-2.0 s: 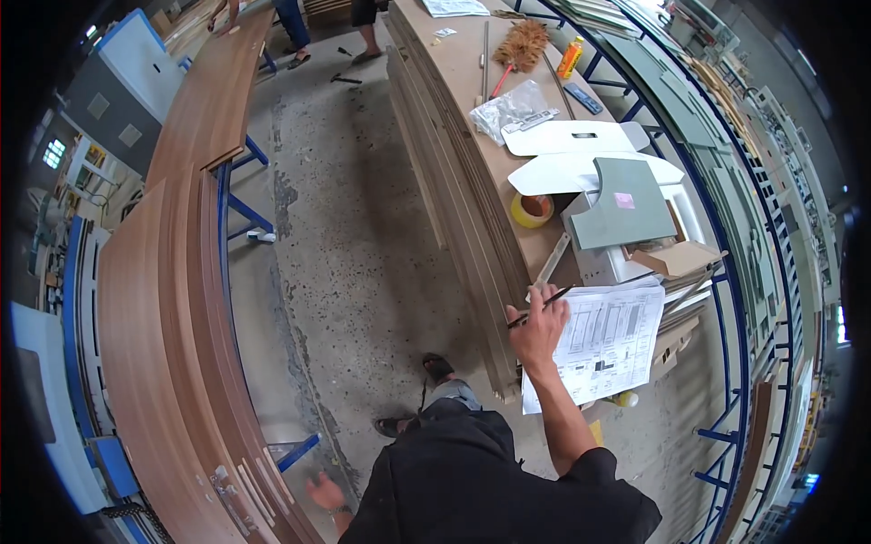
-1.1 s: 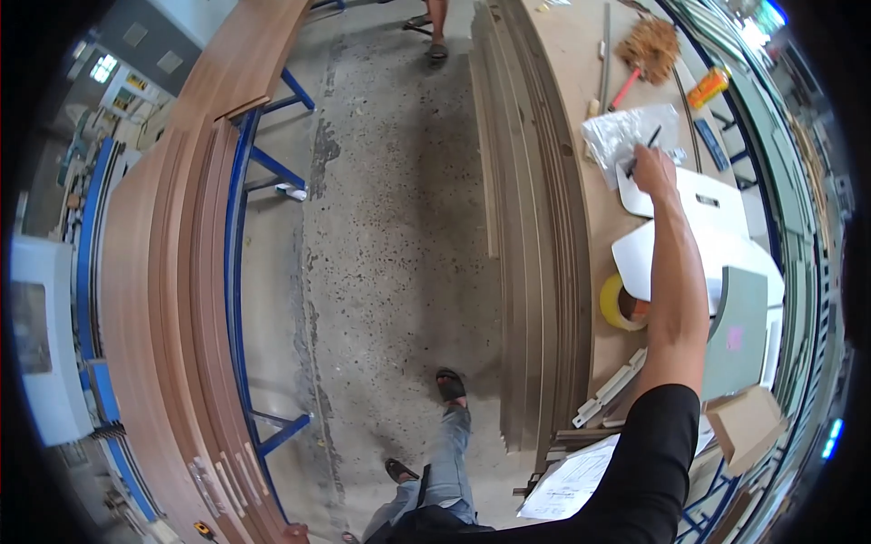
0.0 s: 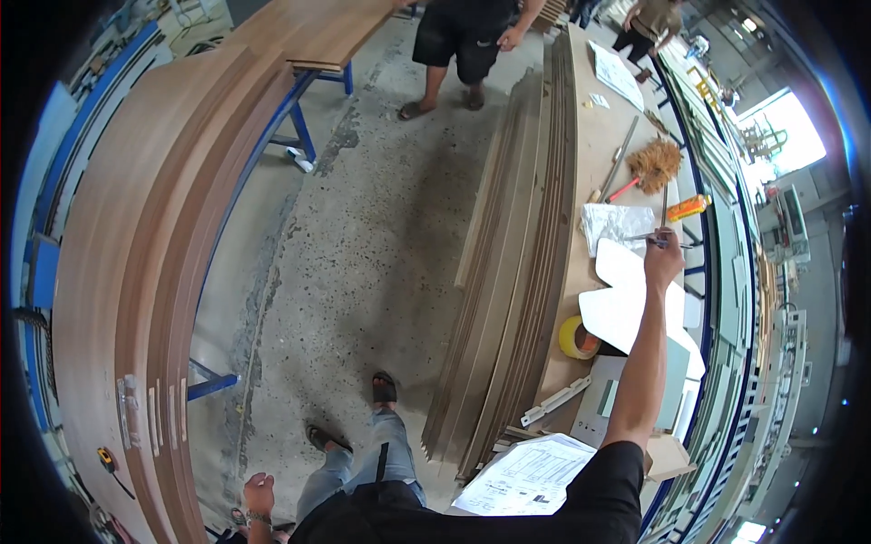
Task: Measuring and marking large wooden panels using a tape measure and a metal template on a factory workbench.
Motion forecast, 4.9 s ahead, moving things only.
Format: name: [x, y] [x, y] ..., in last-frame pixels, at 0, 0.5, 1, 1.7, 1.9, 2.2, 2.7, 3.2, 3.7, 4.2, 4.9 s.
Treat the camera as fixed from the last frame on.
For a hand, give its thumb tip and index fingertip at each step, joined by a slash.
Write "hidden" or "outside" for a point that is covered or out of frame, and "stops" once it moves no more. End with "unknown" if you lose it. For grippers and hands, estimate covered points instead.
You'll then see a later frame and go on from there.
black pen: [667, 243] [301, 337] [152, 418] [139, 369] [135, 364] [136, 359] [135, 361] [126, 362] stops
metal lock faceplate template: [645, 238] [160, 405] [138, 489] [117, 434] [114, 428] stops
left hand: [269, 478]/[265, 476] [254, 447]/[245, 436] [182, 488]/[168, 479] [149, 460]/[150, 459] [146, 454]/[146, 455] [147, 449]/[146, 452] [144, 448]/[142, 454] [138, 450]/[137, 454] stops
right hand: [648, 237]/[657, 229] [259, 339]/[256, 289] [153, 429]/[148, 418] [144, 388]/[140, 380] [143, 384]/[137, 377] [143, 379]/[137, 369] [137, 375]/[135, 366] [127, 376]/[127, 366] stops

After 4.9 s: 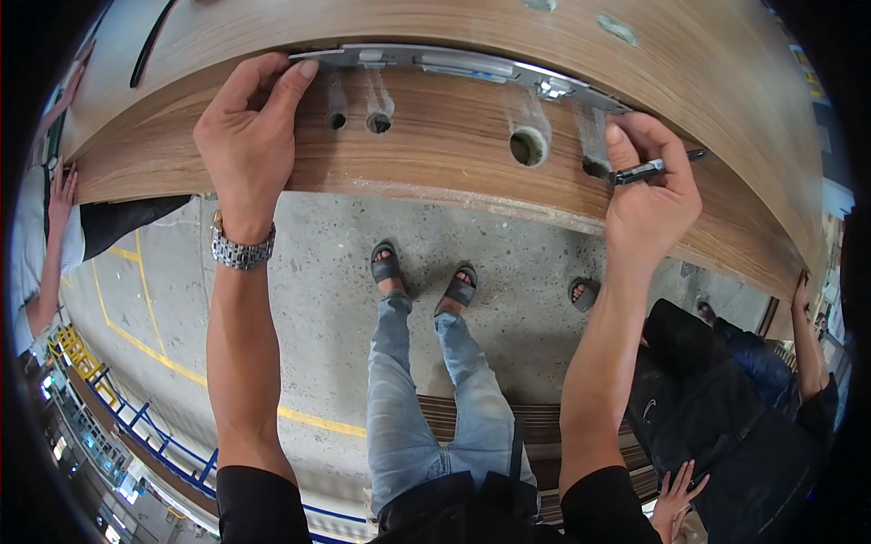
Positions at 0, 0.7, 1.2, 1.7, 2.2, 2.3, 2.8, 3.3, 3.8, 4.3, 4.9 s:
black pen: [657, 166] [656, 175] [647, 167] [645, 165] [640, 157] [649, 165] [677, 173] [673, 174] [669, 166] [654, 165] [648, 162]
metal lock faceplate template: [465, 64] [465, 91] [465, 86] [468, 91] [458, 78] [460, 77] [484, 77] [489, 76] [475, 76] [463, 74] [468, 82]
left hand: [305, 67]/[288, 62] [308, 83]/[294, 75] [302, 87]/[286, 81] [287, 88]/[278, 77] [289, 84]/[280, 81] [297, 86]/[287, 84] [325, 84]/[314, 77] [327, 79]/[321, 74] [317, 76]/[309, 72] [303, 78]/[295, 74] [290, 87]/[281, 84]
right hand: [615, 127]/[629, 117] [605, 140]/[623, 139] [594, 139]/[616, 134] [592, 135]/[612, 132] [592, 131]/[616, 128] [602, 133]/[622, 134] [631, 143]/[649, 142] [635, 141]/[652, 140] [627, 126]/[644, 135] [603, 130]/[625, 127] [605, 139]/[617, 126]

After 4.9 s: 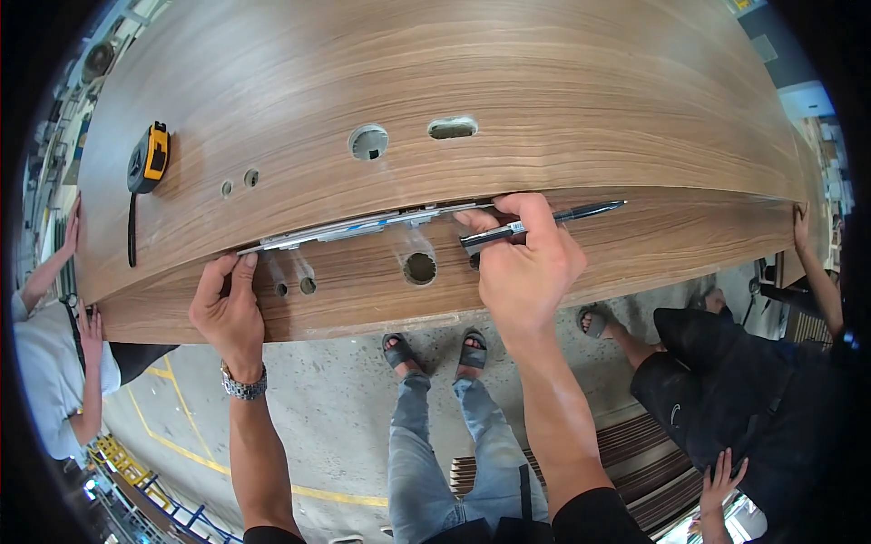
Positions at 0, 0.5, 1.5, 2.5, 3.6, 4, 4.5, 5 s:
black pen: [543, 223] [562, 228] [553, 206] [555, 202] [552, 199] [564, 195] [550, 205] [556, 202]
metal lock faceplate template: [362, 224] [362, 229] [354, 219] [361, 208] [368, 211] [376, 211] [358, 209] [361, 208]
left hand: [246, 258]/[239, 258] [253, 257]/[248, 263] [249, 249]/[235, 239] [251, 245]/[246, 252] [239, 240]/[237, 243] [240, 240]/[237, 243] [245, 242]/[245, 247] [248, 240]/[246, 244]
right hand: [497, 219]/[499, 206] [489, 214]/[520, 208] [491, 189]/[511, 158] [506, 183]/[527, 149] [499, 189]/[516, 157] [509, 190]/[520, 160] [506, 183]/[524, 151] [511, 183]/[530, 151]

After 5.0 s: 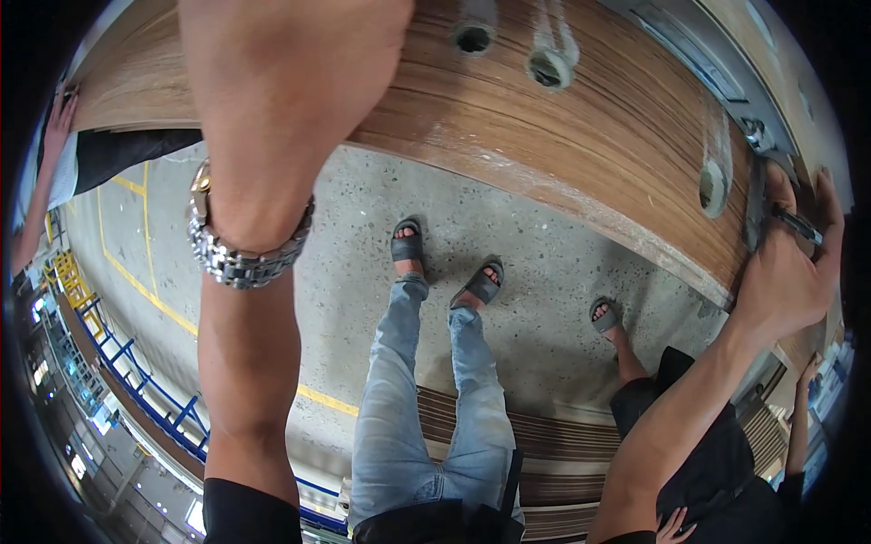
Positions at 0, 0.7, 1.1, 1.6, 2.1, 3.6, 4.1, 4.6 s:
black pen: [806, 230] [809, 233] [808, 231] [810, 231] [805, 241] [808, 238] [817, 241] [798, 379]
metal lock faceplate template: [687, 48] [692, 47] [681, 39] [673, 34] [683, 60] [676, 50] [692, 48] [587, 23]
right hand: [780, 174]/[808, 169] [777, 173]/[808, 170] [768, 164]/[807, 162] [766, 161]/[805, 160] [762, 164]/[815, 174] [757, 155]/[816, 167] [776, 165]/[830, 179] [812, 392]/[835, 329]

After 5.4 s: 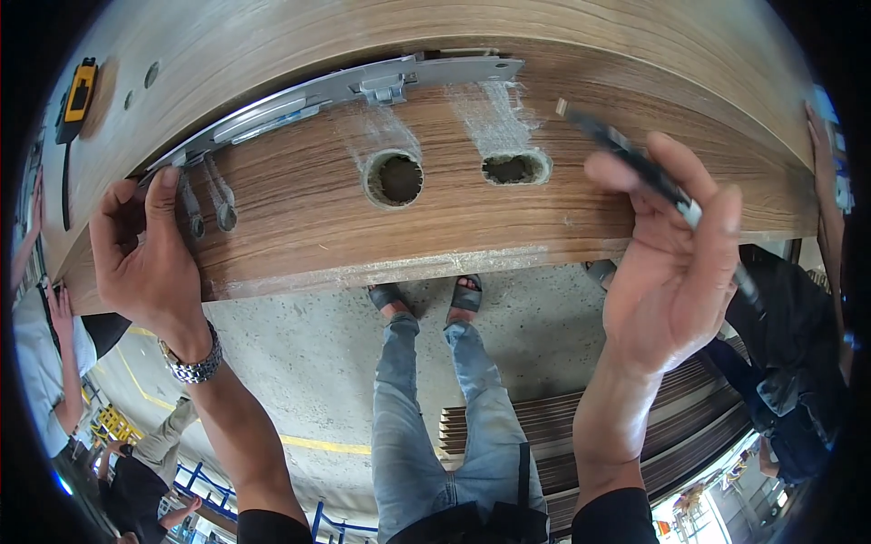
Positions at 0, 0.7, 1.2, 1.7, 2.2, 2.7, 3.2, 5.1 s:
black pen: [670, 194] [624, 192] [580, 200] [582, 192] [572, 195] [587, 207] [596, 212] [603, 204]
metal lock faceplate template: [299, 103] [297, 102] [294, 106] [294, 110] [290, 115] [269, 108] [270, 115] [358, 48]
left hand: [164, 175]/[136, 178] [163, 173]/[135, 179] [166, 174]/[138, 181] [169, 188]/[140, 193] [170, 186]/[140, 195] [166, 166]/[137, 177] [170, 156]/[141, 160] unknown
right hand: [745, 214]/[659, 135] [608, 175]/[596, 111] [522, 159]/[531, 130] [509, 161]/[530, 133] [499, 172]/[520, 154] [518, 160]/[538, 117] [550, 151]/[543, 106] [557, 154]/[552, 112]

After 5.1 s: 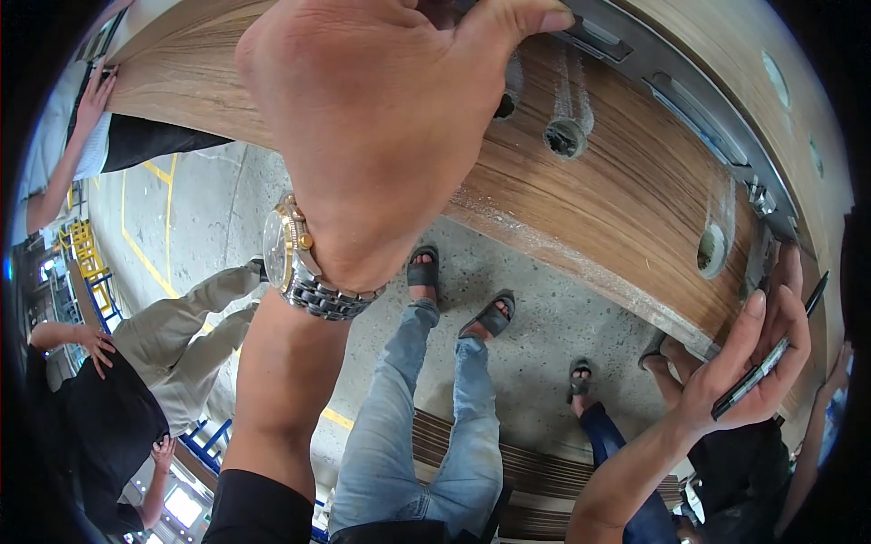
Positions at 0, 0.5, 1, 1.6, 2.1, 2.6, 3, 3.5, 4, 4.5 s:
black pen: [776, 351] [777, 359] [769, 349] [766, 348] [764, 344] [760, 346] [763, 339] [761, 338] [761, 337] [769, 378]
metal lock faceplate template: [694, 102] [697, 110] [706, 121] [697, 116] [642, 94] [588, 91] [586, 87] [584, 85] [591, 90] [611, 99]
right hand: [769, 303]/[784, 280] [767, 306]/[785, 283] [758, 294]/[783, 280] [757, 303]/[777, 282] [785, 369]/[791, 309] [757, 316]/[782, 299] [757, 313]/[786, 292] [753, 311]/[788, 293] [751, 307]/[787, 291] [767, 376]/[783, 338]

